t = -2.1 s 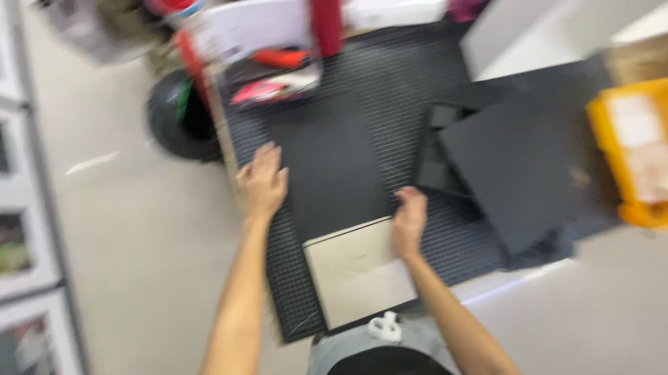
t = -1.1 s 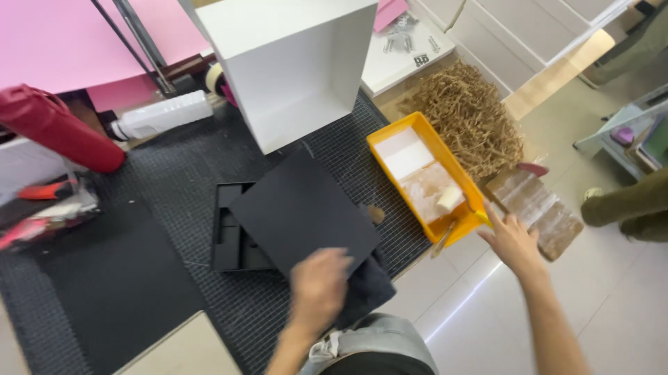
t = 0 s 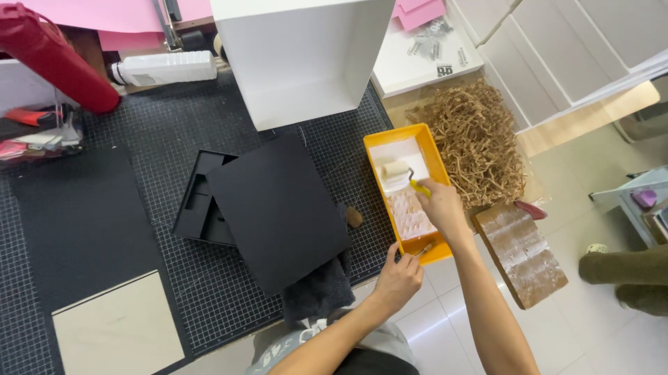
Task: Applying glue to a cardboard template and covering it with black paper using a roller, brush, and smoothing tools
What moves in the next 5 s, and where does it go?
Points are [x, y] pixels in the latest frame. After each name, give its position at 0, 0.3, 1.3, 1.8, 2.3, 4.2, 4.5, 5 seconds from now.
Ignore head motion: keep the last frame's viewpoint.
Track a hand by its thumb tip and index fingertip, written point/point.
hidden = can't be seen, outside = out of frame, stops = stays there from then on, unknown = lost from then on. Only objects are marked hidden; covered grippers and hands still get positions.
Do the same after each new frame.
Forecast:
small glue roller with yellow handle: [411, 179] [433, 205] [449, 225] [423, 201] [429, 212] [253, 280] [37, 365] [10, 362]
black paper sheet: [86, 229] [86, 229] [86, 229] [86, 229] [86, 229] [108, 244] [128, 314] outside
left hand: [413, 269]/[414, 273] [412, 269]/[413, 275] [412, 269]/[415, 273] [415, 271]/[416, 274] [413, 268]/[414, 273] [120, 325]/[88, 291] outside/[76, 373] outside
right hand: [415, 192]/[414, 183] [441, 226]/[441, 214] [456, 242]/[454, 232] [428, 218]/[427, 206] [434, 230]/[432, 219] [272, 318]/[259, 293] outside outside

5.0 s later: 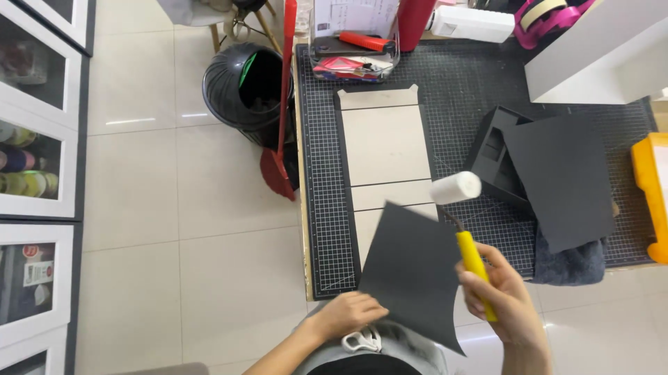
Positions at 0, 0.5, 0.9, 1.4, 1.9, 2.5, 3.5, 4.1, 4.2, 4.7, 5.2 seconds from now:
small glue roller with yellow handle: [462, 231] [472, 237] [427, 212] [416, 228] [408, 231] [392, 146] [432, 180] [433, 186] [431, 177] [443, 215] [437, 198]
black paper sheet: [412, 271] [126, 215] [274, 209] [303, 203] [300, 196] stops
left hand: [373, 315]/[384, 313] [85, 295]/[92, 254] [357, 228]/[311, 214] [367, 247]/[315, 225] [367, 250]/[316, 225] [369, 242]/[317, 228] [367, 246]/[319, 229] stops
right hand: [462, 277]/[465, 251] [465, 279]/[474, 243] [410, 233]/[415, 225] [410, 253]/[420, 236] [409, 251]/[407, 237] [397, 161]/[395, 150] [437, 193]/[434, 184] [437, 201]/[435, 190] [437, 193]/[434, 182] [449, 232]/[447, 219] [442, 220]/[439, 204]

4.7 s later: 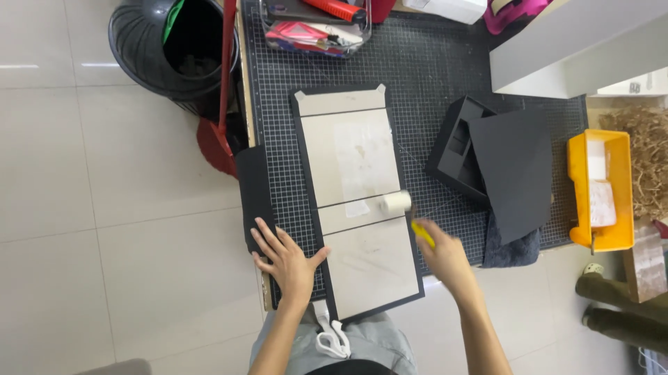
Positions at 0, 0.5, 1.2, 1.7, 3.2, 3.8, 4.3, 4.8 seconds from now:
small glue roller with yellow handle: [411, 219] [407, 203] [398, 145] [395, 128] [390, 220] [349, 144] [339, 167] [337, 228]
right hand: [418, 237]/[415, 222] [413, 227]/[410, 209] [403, 167]/[402, 152] [407, 141]/[402, 132] [401, 238]/[396, 225] [353, 165]/[352, 150] [337, 191]/[339, 173] [338, 254]/[338, 234]

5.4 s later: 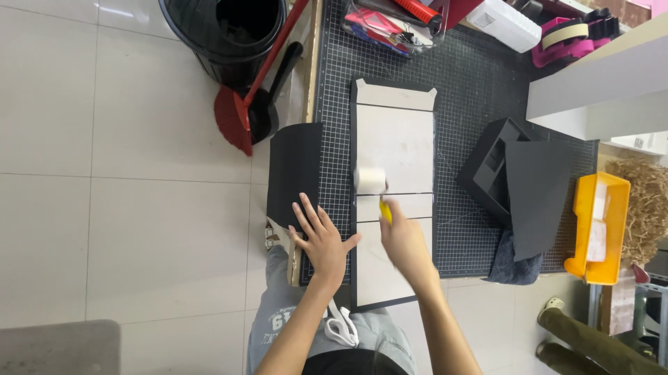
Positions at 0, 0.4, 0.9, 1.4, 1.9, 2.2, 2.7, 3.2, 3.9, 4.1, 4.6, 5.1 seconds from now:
small glue roller with yellow handle: [381, 198] [383, 169] [386, 158] [385, 123] [392, 200] [422, 200] [394, 201] [423, 202] [407, 198] [456, 199] [465, 198] [450, 225]
black paper sheet: [295, 174] [295, 173] [297, 174] [296, 175] [296, 174] [296, 174] [307, 173] [317, 181] stops
right hand: [381, 221]/[380, 205] [380, 189]/[378, 173] [387, 176]/[386, 165] [382, 142]/[380, 129] [402, 218]/[397, 208] [444, 219]/[428, 200] [415, 209]/[398, 200] [443, 208]/[427, 202] [427, 204]/[412, 197] [475, 205]/[460, 200] [483, 202]/[467, 196] [458, 251]/[452, 232]

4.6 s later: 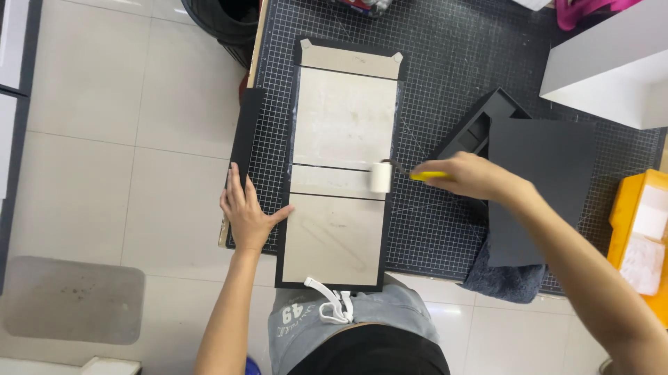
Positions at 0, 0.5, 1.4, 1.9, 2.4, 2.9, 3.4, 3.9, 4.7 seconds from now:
small glue roller with yellow handle: [406, 175] [388, 206] [374, 129] [366, 105] [343, 110] [322, 100] [295, 86] [317, 70] [284, 70]
right hand: [425, 182]/[410, 174] [389, 236]/[391, 214] [375, 149]/[380, 135] [366, 123]/[374, 110] [343, 134]/[347, 123] [312, 129]/[323, 111] [287, 113]/[294, 95] [305, 131]/[327, 96] [295, 100]/[298, 83]

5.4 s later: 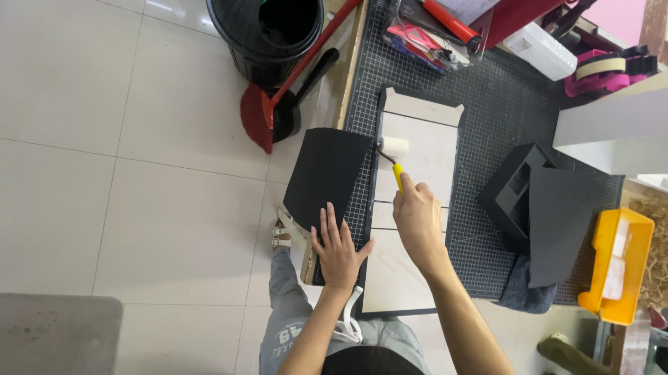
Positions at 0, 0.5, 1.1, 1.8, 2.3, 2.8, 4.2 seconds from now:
small glue roller with yellow handle: [395, 162] [393, 196] [390, 235] [419, 239] [434, 129] [452, 231] [480, 180]
right hand: [402, 193]/[400, 177] [401, 229]/[400, 211] [397, 275]/[395, 252] [420, 272]/[422, 252] [437, 153]/[434, 139] [457, 260]/[453, 242] [497, 209]/[481, 189]

